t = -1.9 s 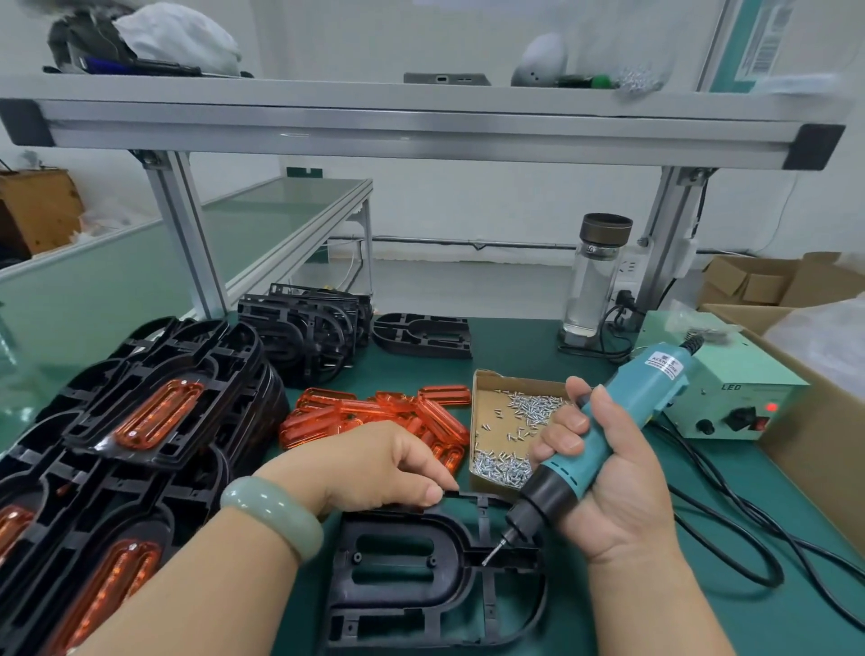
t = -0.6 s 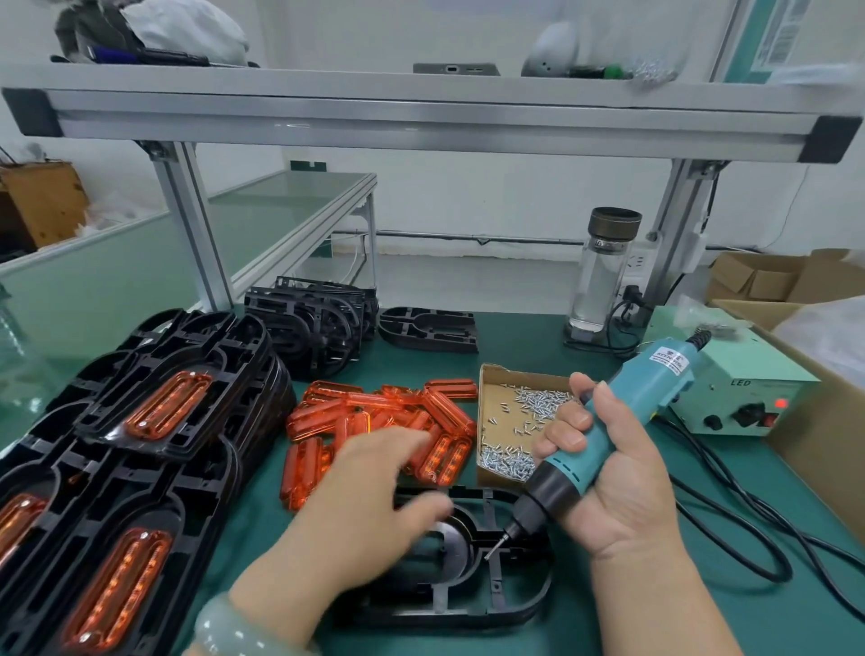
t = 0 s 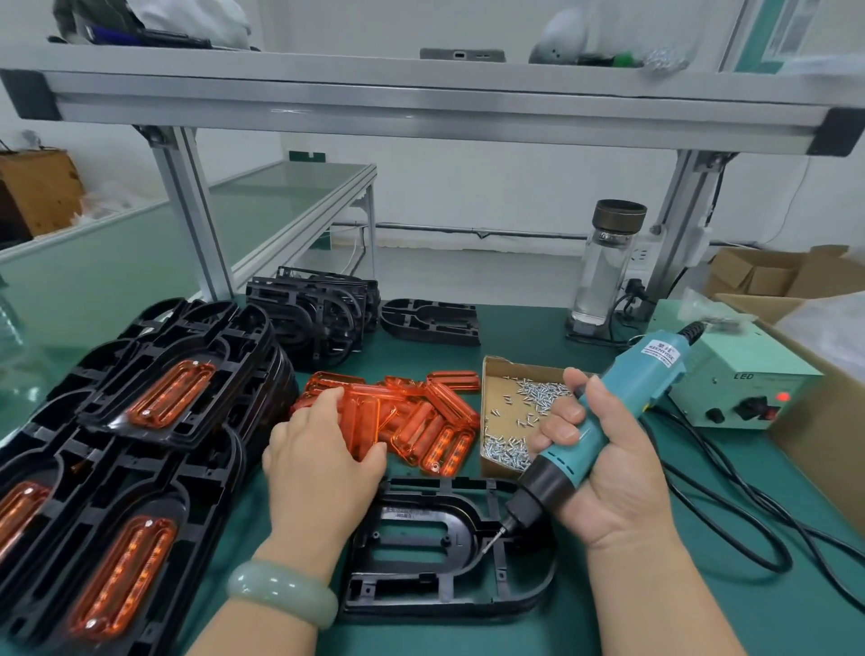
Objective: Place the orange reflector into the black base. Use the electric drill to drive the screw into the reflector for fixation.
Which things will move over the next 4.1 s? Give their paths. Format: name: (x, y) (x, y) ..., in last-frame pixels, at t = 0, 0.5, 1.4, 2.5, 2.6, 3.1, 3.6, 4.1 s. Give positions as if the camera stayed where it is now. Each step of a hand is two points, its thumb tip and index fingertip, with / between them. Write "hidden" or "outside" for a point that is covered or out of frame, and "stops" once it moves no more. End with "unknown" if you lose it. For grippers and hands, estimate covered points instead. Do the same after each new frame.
teal electric screwdriver: (599, 423) (596, 424) (593, 426) (549, 439) (551, 437) (587, 426) stops
orange reflector: (357, 422) (390, 407) (418, 453) (456, 454) (436, 454) (406, 520) (411, 536) (411, 539)
left hand: (382, 436)/(337, 385) (368, 411)/(402, 390) (409, 479)/(417, 394) (468, 481)/(466, 441) (456, 480)/(448, 424) (426, 546)/(431, 484) (433, 553)/(439, 488) (430, 545)/(428, 517)
right hand: (582, 379)/(568, 372) (576, 379)/(564, 373) (573, 383)/(560, 374) (532, 387)/(514, 382) (536, 389)/(516, 382) (577, 378)/(559, 378) stops

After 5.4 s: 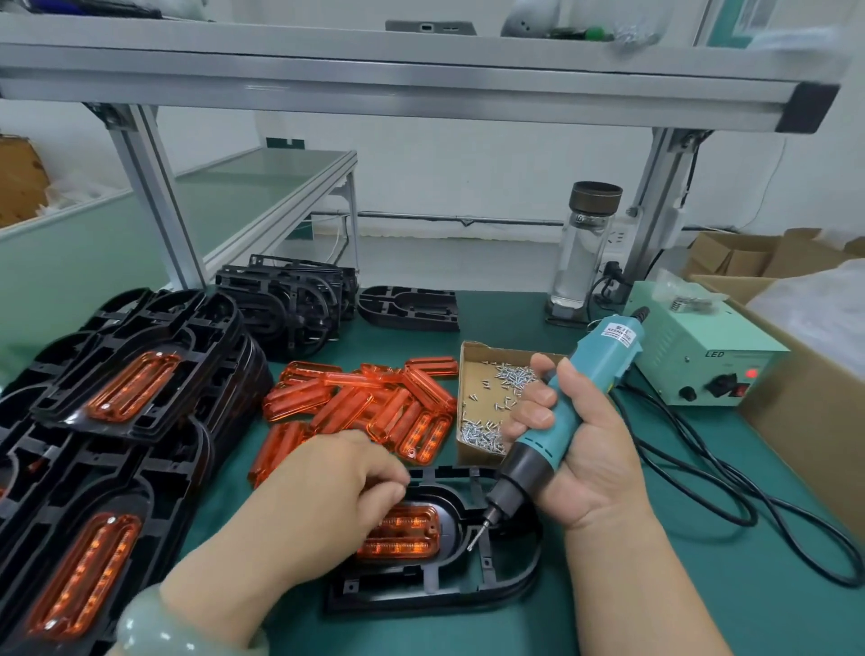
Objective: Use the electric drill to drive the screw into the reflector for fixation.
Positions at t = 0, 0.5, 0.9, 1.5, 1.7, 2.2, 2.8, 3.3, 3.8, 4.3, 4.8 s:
teal electric screwdriver: (565, 408) (577, 404) (580, 402) (575, 404) (574, 404) (576, 405) (576, 405) (569, 407) (588, 404) (583, 410) (579, 414)
left hand: (407, 479)/(419, 478) (486, 417)/(507, 399) (493, 409)/(510, 401) (503, 414)/(495, 424) (497, 406)/(495, 416) (518, 384)/(528, 394) (490, 363)/(502, 353) (366, 401)/(370, 406) (371, 447)/(374, 427) (384, 451)/(392, 420) (388, 443)/(405, 436)
right hand: (555, 360)/(536, 358) (571, 358)/(552, 354) (574, 353)/(556, 351) (568, 356)/(550, 354) (566, 355)/(549, 353) (566, 357)/(548, 355) (565, 357)/(546, 353) (562, 360)/(545, 356) (591, 351)/(574, 360) (580, 354)/(566, 369) (581, 354)/(568, 369)

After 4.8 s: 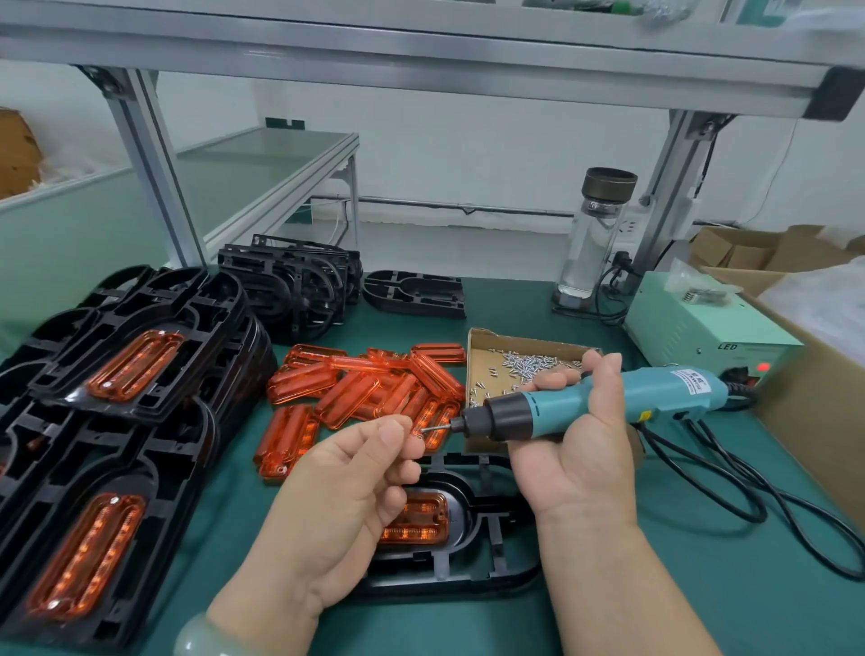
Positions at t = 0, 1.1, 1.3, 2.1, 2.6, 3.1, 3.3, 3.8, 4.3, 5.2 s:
teal electric screwdriver: (595, 403) (594, 400) (594, 400) (605, 396) (604, 399) (609, 399) (623, 388) (624, 386) (630, 375) (609, 356)
orange reflector: (409, 518) (409, 518) (409, 518) (409, 518) (409, 518) (409, 518) (409, 518) (438, 521) stops
small silver screw: (415, 430) (418, 440) (420, 441) (428, 443) (421, 441) (430, 445) (439, 459) (446, 480) (462, 500) (463, 513)
left hand: (401, 429)/(419, 422) (412, 442)/(430, 438) (413, 445)/(432, 442) (412, 436)/(431, 449) (415, 427)/(439, 441) (421, 441)/(435, 431) (417, 480)/(425, 490) (446, 503)/(460, 490) stops
right hand: (599, 342)/(585, 358) (603, 344)/(585, 357) (604, 343)/(588, 358) (605, 340)/(596, 342) (602, 343)/(592, 354) (599, 339)/(595, 354) (609, 334)/(602, 345) (591, 340)/(595, 355) (585, 335)/(594, 354) (536, 343)/(547, 339)

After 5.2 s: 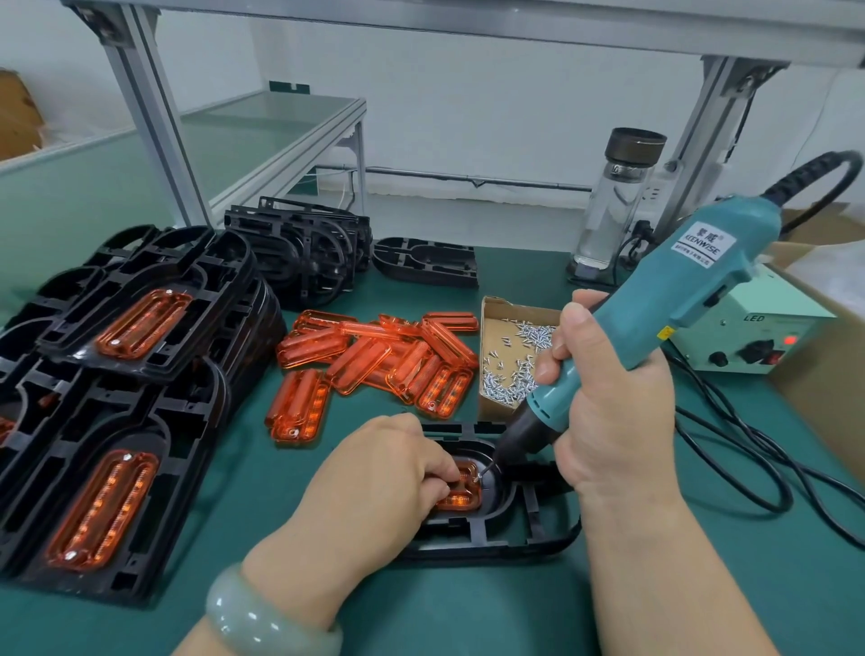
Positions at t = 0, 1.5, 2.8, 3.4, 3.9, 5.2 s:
teal electric screwdriver: (638, 319) (610, 301) (603, 298) (604, 301) (622, 303) (645, 352)
left hand: (457, 466)/(474, 454) (464, 467)/(470, 457) (466, 472)/(470, 461) (465, 470)/(468, 461) (469, 471)/(468, 459) (517, 354)/(528, 331)
right hand: (560, 305)/(571, 301) (518, 321)/(528, 298) (505, 320)/(518, 300) (505, 327)/(517, 304) (524, 322)/(532, 297) (616, 301)/(617, 309)

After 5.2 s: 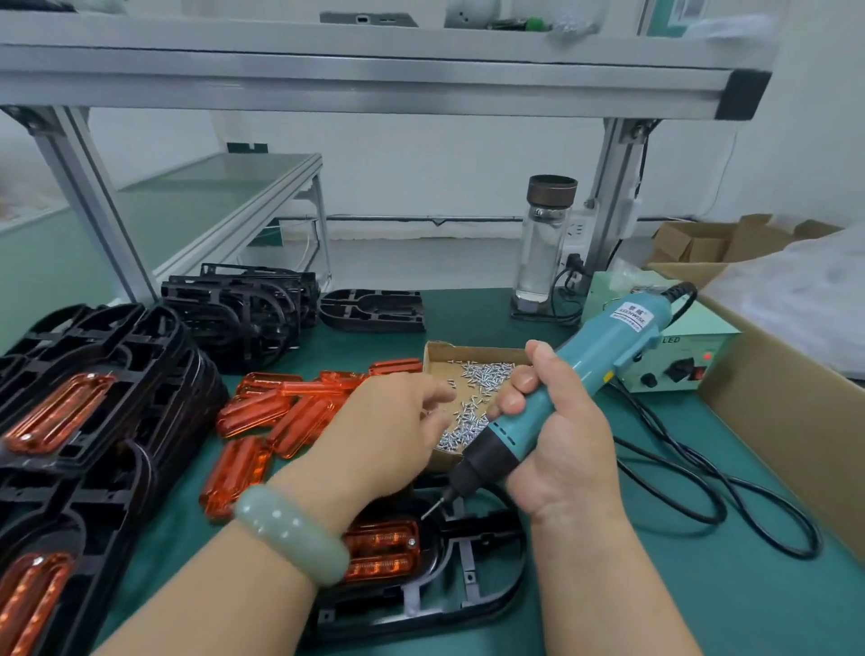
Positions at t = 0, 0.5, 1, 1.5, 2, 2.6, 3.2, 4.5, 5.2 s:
teal electric screwdriver: (561, 390) (563, 387) (572, 388) (575, 390) (570, 391) (570, 391) (558, 398) (551, 417) (551, 415)
left hand: (450, 401)/(460, 376) (493, 397)/(498, 404) (479, 413)/(470, 424) (457, 398)/(482, 395) (466, 386)/(469, 397) (465, 384)/(470, 378) (366, 450)/(363, 428) (387, 481)/(406, 480) (387, 480)/(405, 475)
right hand: (529, 343)/(532, 351) (530, 341)/(534, 348) (549, 343)/(546, 347) (552, 344)/(546, 348) (545, 345)/(540, 347) (547, 345)/(543, 350) (533, 348)/(539, 362) (554, 355)/(547, 372) (545, 353)/(542, 371)

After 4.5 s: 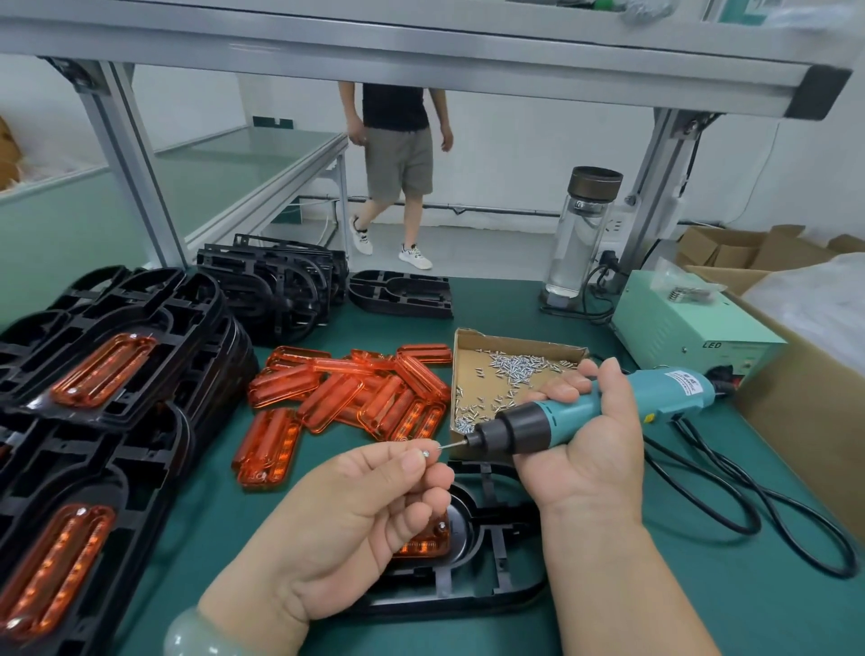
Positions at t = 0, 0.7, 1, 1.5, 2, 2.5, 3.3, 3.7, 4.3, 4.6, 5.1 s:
left hand: (427, 462)/(446, 463) (427, 461)/(445, 458) (431, 462)/(448, 458) (431, 458)/(442, 459) (420, 451)/(432, 475) (416, 446)/(427, 479) (437, 470)/(436, 423) (418, 449)/(431, 451) (420, 452)/(433, 444) (381, 447)/(389, 438) (378, 544)/(378, 497)
right hand: (597, 351)/(590, 367) (589, 348)/(586, 366) (590, 345)/(587, 367) (585, 342)/(587, 364) (579, 342)/(583, 366) (581, 345)/(582, 373) (606, 345)/(594, 371) (600, 346)/(587, 370) (593, 347)/(585, 370) (597, 344)/(588, 365) (579, 342)/(576, 365)

